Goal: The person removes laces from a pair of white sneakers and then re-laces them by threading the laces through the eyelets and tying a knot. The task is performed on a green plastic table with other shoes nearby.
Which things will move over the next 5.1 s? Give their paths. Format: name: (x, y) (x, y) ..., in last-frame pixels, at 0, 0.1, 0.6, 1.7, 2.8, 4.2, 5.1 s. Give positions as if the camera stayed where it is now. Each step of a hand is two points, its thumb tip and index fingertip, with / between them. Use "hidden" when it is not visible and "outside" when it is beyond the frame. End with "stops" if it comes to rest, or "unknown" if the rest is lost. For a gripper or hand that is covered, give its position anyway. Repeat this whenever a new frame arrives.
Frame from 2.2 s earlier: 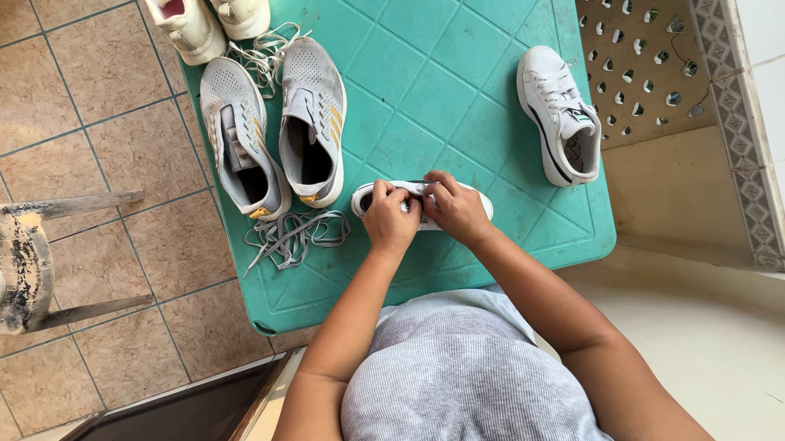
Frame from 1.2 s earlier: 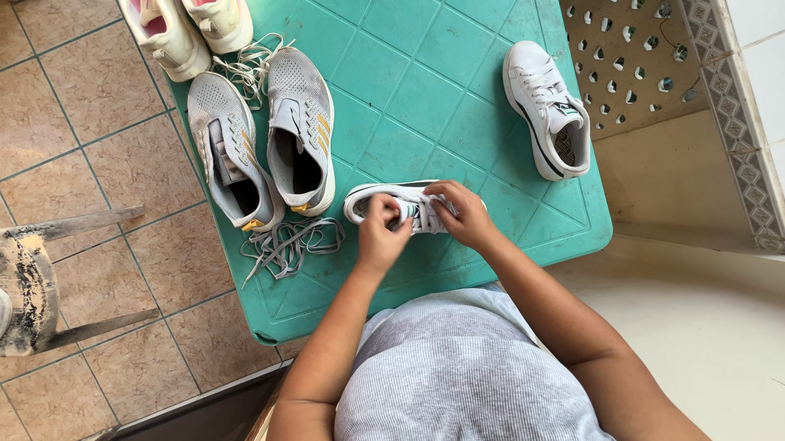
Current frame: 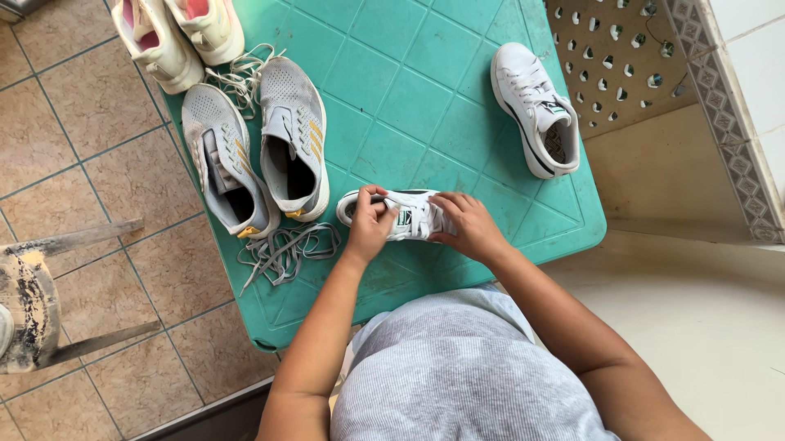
white sneaker with black stripe: (407, 216) (409, 214) (407, 199) (414, 197) (410, 185) (411, 192) (413, 191)
left hand: (403, 212)/(388, 192) (406, 227)/(391, 194) (393, 215)/(376, 186) (401, 201)/(386, 177) (399, 214)/(379, 190) (420, 222)/(405, 199) (419, 217)/(412, 203)
right hand: (433, 239)/(431, 198) (431, 242)/(426, 199) (434, 218)/(432, 208) (432, 203)/(438, 201) (433, 203)/(437, 200) (435, 196)/(434, 192) (431, 195)/(436, 191)

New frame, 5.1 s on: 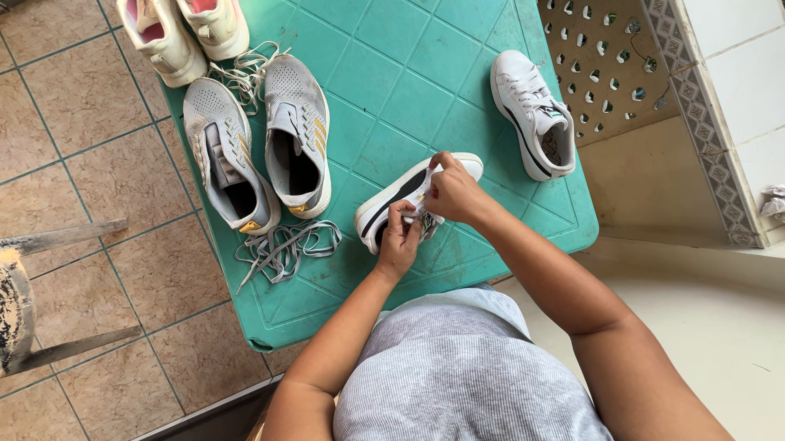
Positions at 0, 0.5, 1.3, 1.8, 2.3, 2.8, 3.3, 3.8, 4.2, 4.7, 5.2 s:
white sneaker with black stripe: (415, 196) (412, 200) (413, 181) (413, 180) (411, 181) (411, 184) (406, 180) stops
left hand: (420, 221)/(414, 207) (420, 220)/(413, 207) (397, 191)/(382, 172) (396, 190)/(380, 169) (407, 217)/(395, 186) (382, 221)/(370, 204) (395, 196)/(379, 188) (401, 199)/(404, 195) (402, 203)/(407, 199) (403, 201)/(393, 201) (395, 201)/(387, 195)
right hand: (433, 200)/(437, 197) (449, 180)/(450, 174) (423, 211)/(424, 210) (420, 214)/(422, 214) (443, 205)/(438, 180) (437, 195)/(427, 181) (419, 200)/(426, 190) (419, 196)/(417, 198) (420, 194)/(418, 197) (420, 196)/(418, 196) (416, 199)/(423, 198)

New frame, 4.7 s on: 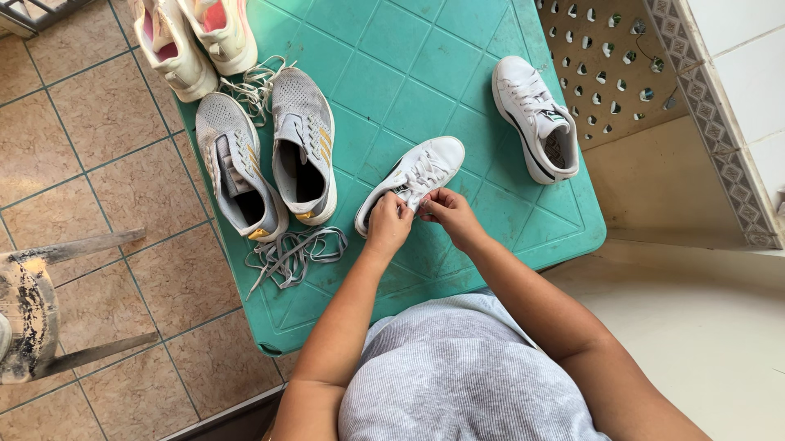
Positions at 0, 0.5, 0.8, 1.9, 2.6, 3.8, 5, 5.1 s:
white sneaker with black stripe: (412, 184) (414, 182) (409, 184) (445, 217) (434, 216) (446, 223) (428, 149) (428, 148)
white sneaker with black stripe: (535, 120) (535, 120) (535, 120) (535, 120) (535, 120) (535, 120) (478, 138) (478, 135)
left hand: (409, 206)/(399, 206) (400, 205)/(393, 200) (404, 188)/(388, 190) (462, 226)/(462, 215) (440, 230)/(451, 209) (451, 238)/(454, 208) (430, 173)/(431, 151) (440, 170)/(445, 156)
right hand: (425, 200)/(423, 200) (420, 203)/(428, 202) (438, 192)/(443, 176) (459, 193)/(444, 183) (488, 169)/(488, 161) (404, 211)/(439, 215) (464, 206)/(472, 198) (463, 198)/(474, 194)

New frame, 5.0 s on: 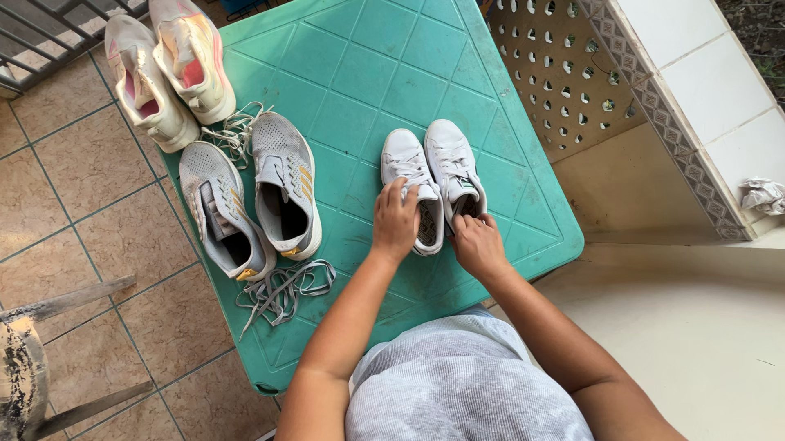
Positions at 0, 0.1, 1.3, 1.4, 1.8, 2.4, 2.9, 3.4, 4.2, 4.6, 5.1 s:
white sneaker with black stripe: (411, 187) (410, 186) (431, 128) (430, 95) (406, 68) (385, 86) stops
white sneaker with black stripe: (455, 178) (455, 175) (480, 92) (476, 58) (439, 35) (428, 61) stops
cream sneaker with pink insole: (147, 86) (147, 86) (147, 86) (147, 86) (147, 86) (147, 86) (147, 86) (133, 122) (344, 238) (362, 267) (368, 270)
cream sneaker with pink insole: (194, 59) (194, 59) (194, 59) (194, 59) (194, 59) (194, 59) (194, 59) (175, 87) (399, 183) (413, 235) (422, 241)
left hand: (416, 209)/(414, 189) (425, 205)/(428, 192) (398, 175)/(399, 166) (399, 161)/(401, 152) (413, 143)/(417, 139) (316, 146)/(311, 131) (176, 174)/(126, 156) (161, 164)/(143, 156) (385, 291)/(376, 278) (416, 319)/(397, 308) (410, 324)/(398, 312)
right hand: (452, 237)/(458, 229) (449, 230)/(460, 225) (466, 156)/(478, 148) (465, 120)/(475, 113) (435, 75)/(447, 74) (356, 130)/(370, 126) (198, 144)/(185, 120) (194, 128)/(190, 111) (432, 240)/(426, 227) (462, 267)/(448, 253) (435, 270)/(421, 250)

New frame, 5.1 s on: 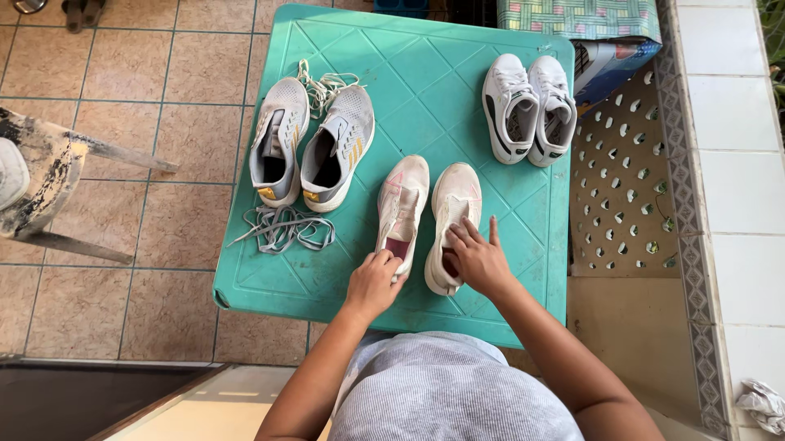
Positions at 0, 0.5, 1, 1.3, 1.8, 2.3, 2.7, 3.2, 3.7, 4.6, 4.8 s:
cream sneaker with pink insole: (401, 214) (389, 198) stops
cream sneaker with pink insole: (454, 227) (450, 213) (450, 213) (450, 213) (450, 213) (442, 208) (434, 212) (452, 219) stops
bunch of cream shoelaces: (324, 89) (324, 89) (327, 107) (331, 104) (460, 99) (489, 227) (483, 221) (501, 239) (497, 240) (495, 238) (492, 227)
left hand: (405, 278)/(402, 262) (322, 176)/(318, 166) (325, 145)/(314, 119) (325, 143)/(314, 118) (387, 174)/(385, 148) (450, 275)/(442, 255) (436, 275)/(433, 265) (501, 228)/(515, 210) (487, 227)/(490, 220) (473, 216)/(462, 217) (421, 183)/(419, 185)
right hand: (450, 255)/(449, 232) (387, 160)/(383, 151) (334, 136)/(323, 98) (343, 103)/(340, 104) (478, 108)/(476, 88) (504, 246)/(508, 226) (506, 221)/(512, 221) (508, 233)/(506, 230) (548, 227)/(543, 226) (525, 223)/(518, 220) (540, 225)/(532, 223)

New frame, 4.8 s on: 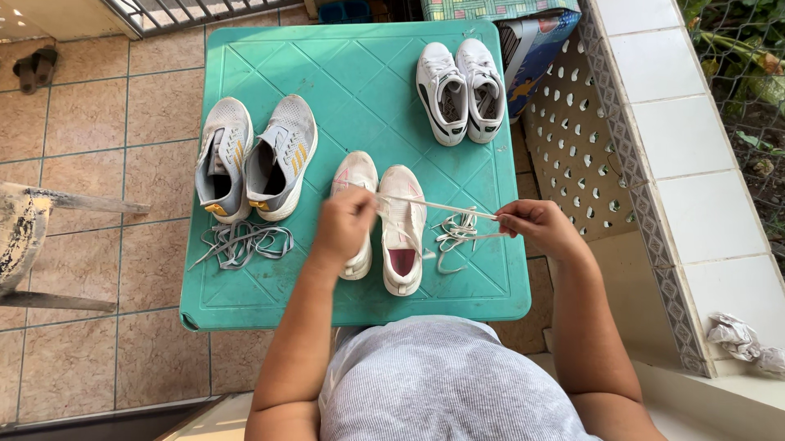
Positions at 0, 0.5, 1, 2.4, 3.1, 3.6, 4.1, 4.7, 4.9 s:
cream sneaker with pink insole: (401, 229) (401, 229) (401, 229) (401, 232) (409, 255) stops
left hand: (371, 197)/(370, 199) (454, 239)/(458, 222) (371, 193)/(369, 193) (422, 257)/(411, 239) (423, 249)/(422, 245) (421, 250)/(423, 239) (417, 243)/(420, 243) stops
right hand: (502, 218)/(495, 218) (470, 236)/(465, 235) (509, 226)/(504, 228) (504, 204)/(498, 191) (440, 244)/(442, 242) (434, 240)/(438, 246) stops

